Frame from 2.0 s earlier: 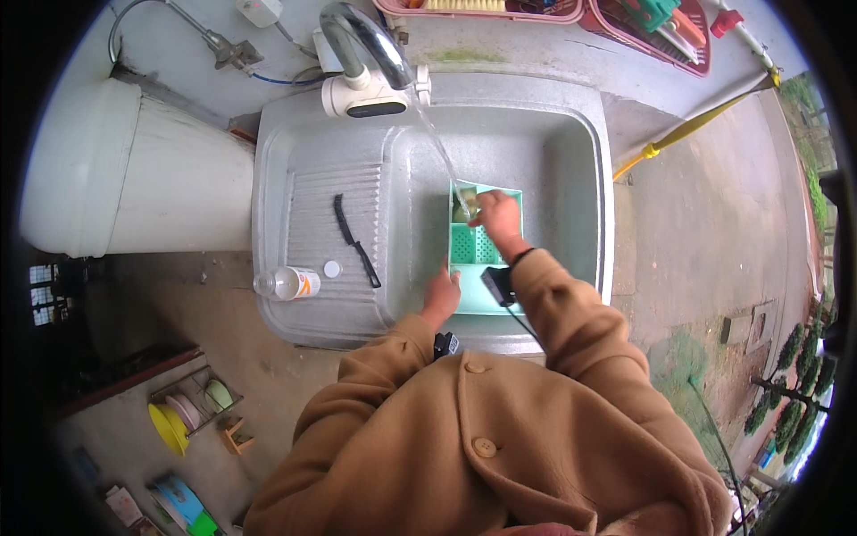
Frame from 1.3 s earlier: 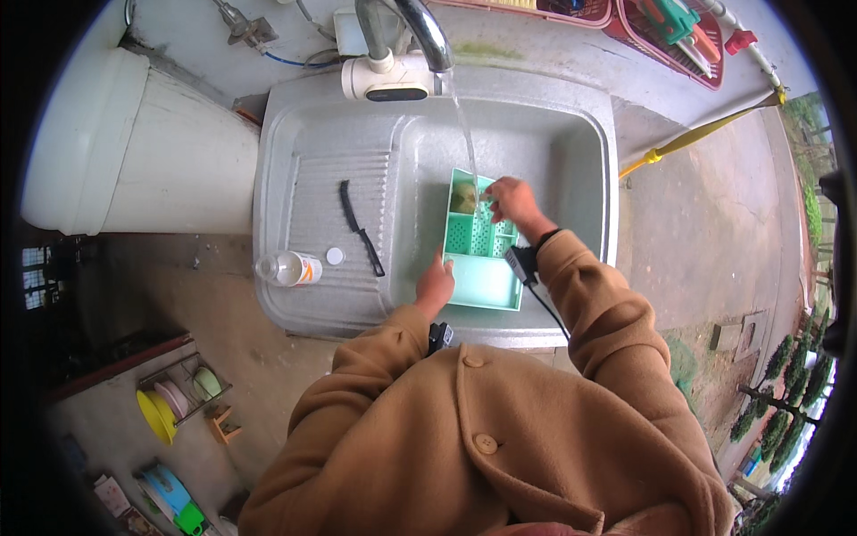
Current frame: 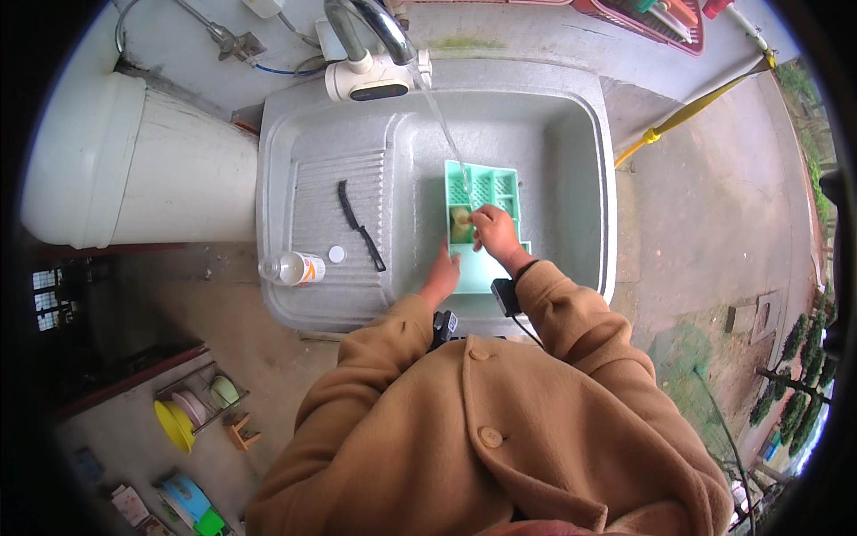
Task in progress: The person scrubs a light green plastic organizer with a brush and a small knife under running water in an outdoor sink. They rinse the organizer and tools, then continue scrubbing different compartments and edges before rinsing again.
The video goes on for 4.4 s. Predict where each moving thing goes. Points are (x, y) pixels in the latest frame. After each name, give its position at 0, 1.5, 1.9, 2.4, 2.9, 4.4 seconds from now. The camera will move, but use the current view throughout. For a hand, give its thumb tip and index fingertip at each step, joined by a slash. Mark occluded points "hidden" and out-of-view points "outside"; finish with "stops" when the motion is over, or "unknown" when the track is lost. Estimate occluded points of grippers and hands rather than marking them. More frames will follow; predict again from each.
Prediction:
left hand: (458, 255)/(445, 233) (460, 255)/(450, 234) (460, 252)/(450, 230) (458, 249)/(449, 229) (455, 241)/(447, 220) (433, 234)/(432, 211)
right hand: (473, 216)/(468, 223) (477, 241)/(480, 241) (489, 242)/(488, 238) (491, 235)/(489, 233) (486, 225)/(487, 224) (472, 229)/(462, 224)

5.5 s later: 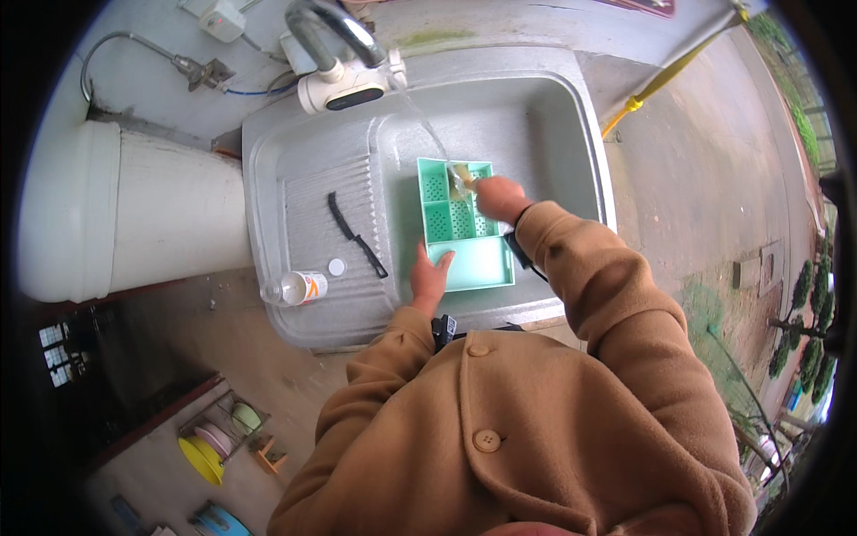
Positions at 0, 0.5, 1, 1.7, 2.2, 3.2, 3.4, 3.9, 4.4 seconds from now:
wooden-handled round bristle brush: (467, 184) (472, 179) (467, 211) (484, 172) (470, 226) (464, 181) (471, 178) (472, 177) (472, 200)
left hand: (451, 252)/(425, 235) (455, 252)/(429, 236) (455, 251)/(427, 234) (445, 242)/(419, 216) (439, 248)/(413, 225) (439, 254)/(416, 233) (445, 251)/(421, 231) stops
right hand: (483, 199)/(475, 193) (495, 196)/(485, 192) (487, 217)/(484, 216) (505, 188)/(498, 183) (491, 236)/(478, 233) (483, 187)/(476, 186) (492, 188)/(477, 186) (492, 186)/(487, 187) (494, 216)/(487, 212)

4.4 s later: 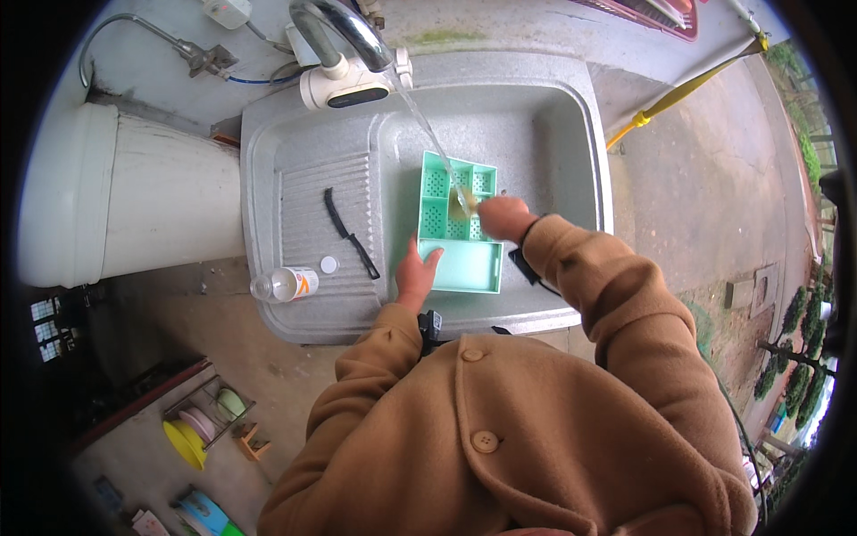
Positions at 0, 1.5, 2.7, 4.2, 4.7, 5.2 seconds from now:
wooden-handled round bristle brush: (470, 205) (487, 188) (501, 185) (497, 212) (498, 204) (497, 211)
right hand: (491, 223)/(484, 218) (498, 200)/(489, 189) (518, 184)/(518, 191) (518, 213)/(516, 214) (523, 205)/(517, 205) (517, 217)/(510, 212)

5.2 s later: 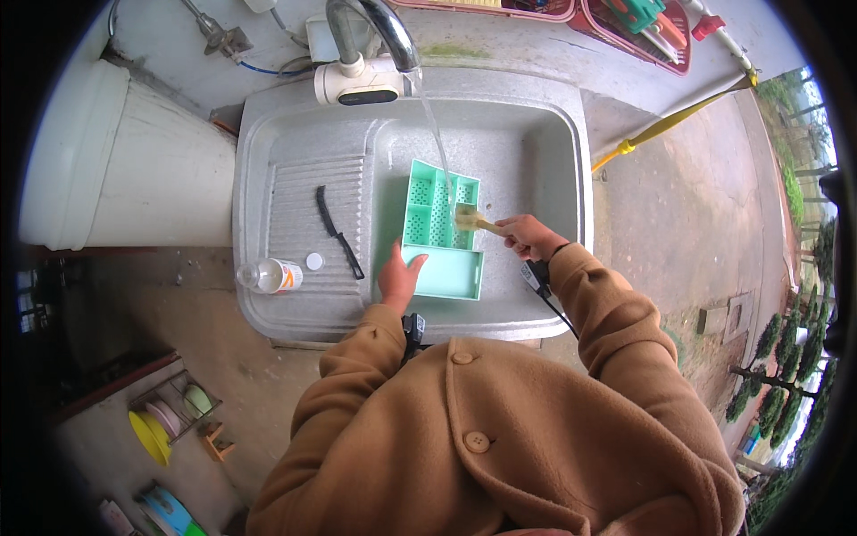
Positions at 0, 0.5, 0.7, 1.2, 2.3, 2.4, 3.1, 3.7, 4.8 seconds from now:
wooden-handled round bristle brush: (482, 224) (490, 217) (485, 235) (477, 236) (474, 238) (472, 237) (494, 226) (440, 196) (460, 229)
right hand: (501, 231)/(494, 226) (510, 217)/(508, 215) (519, 238)/(516, 241) (504, 245)/(495, 242) (492, 250)/(491, 247) (489, 248)/(488, 245) (523, 244)/(520, 236) (455, 210)/(452, 207) (490, 245)/(485, 235)

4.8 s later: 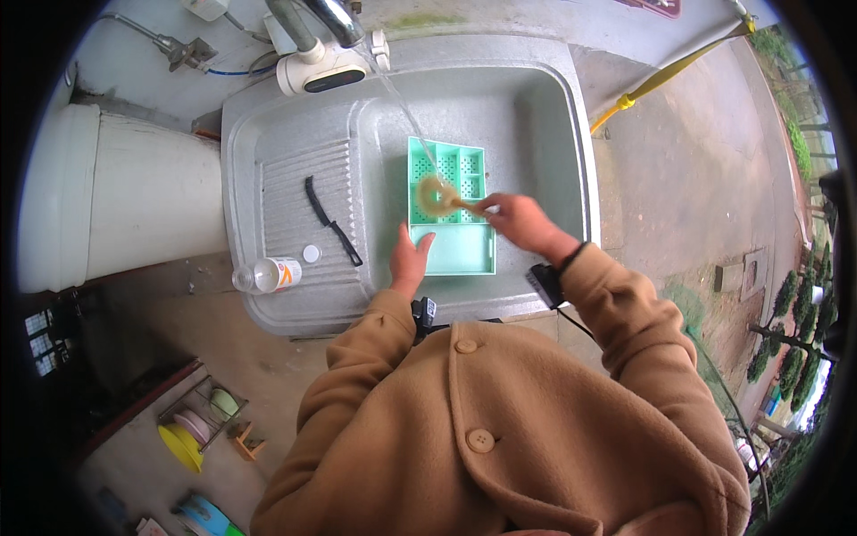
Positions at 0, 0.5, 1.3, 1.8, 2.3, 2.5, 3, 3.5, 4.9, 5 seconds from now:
light green plastic organizer: (450, 209) (448, 212) (446, 207) (443, 209) (440, 208) (440, 208) (450, 212) (432, 209) (441, 208) (439, 208)
wooden-handled round bristle brush: (455, 202) (455, 184) (457, 168) (496, 203) (474, 209) (474, 208) (493, 203) (495, 185) (477, 189) (466, 192)
right hand: (489, 216)/(483, 206) (471, 203)/(469, 200) (477, 190)/(472, 185) (529, 212)/(523, 205) (488, 216)/(494, 209) (493, 219)/(497, 210) (516, 197)/(522, 204) (532, 191)/(524, 180) (492, 159)/(489, 168) (472, 186)/(471, 184)

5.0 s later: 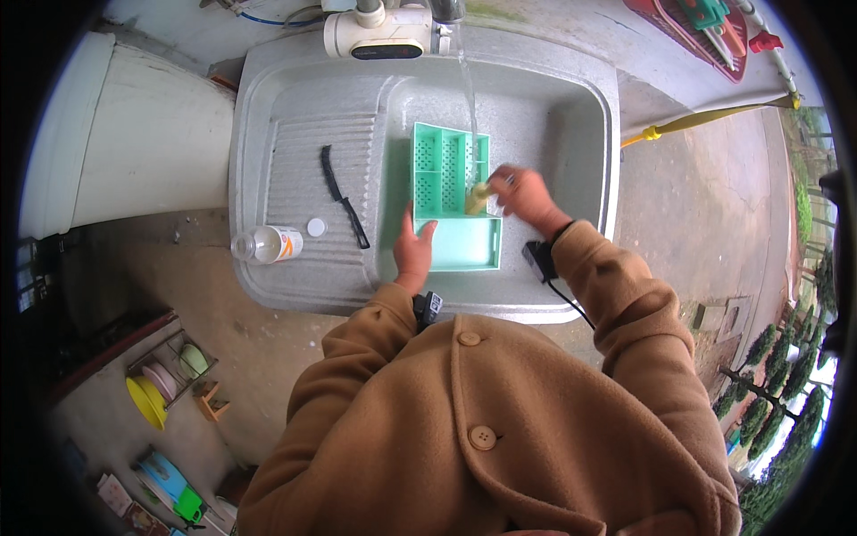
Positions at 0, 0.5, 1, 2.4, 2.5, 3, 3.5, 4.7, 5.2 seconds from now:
wooden-handled round bristle brush: (487, 192) (494, 190) (497, 181) (494, 188) (490, 196) (516, 182) (492, 180) (491, 160) (490, 190)
right hand: (495, 188)/(493, 185) (514, 181)/(509, 185) (511, 192)/(508, 186) (509, 201)/(504, 199) (502, 220)/(499, 217) (539, 182)/(529, 183) (505, 170)/(498, 173) (504, 151)/(499, 155) (512, 216)/(504, 208)

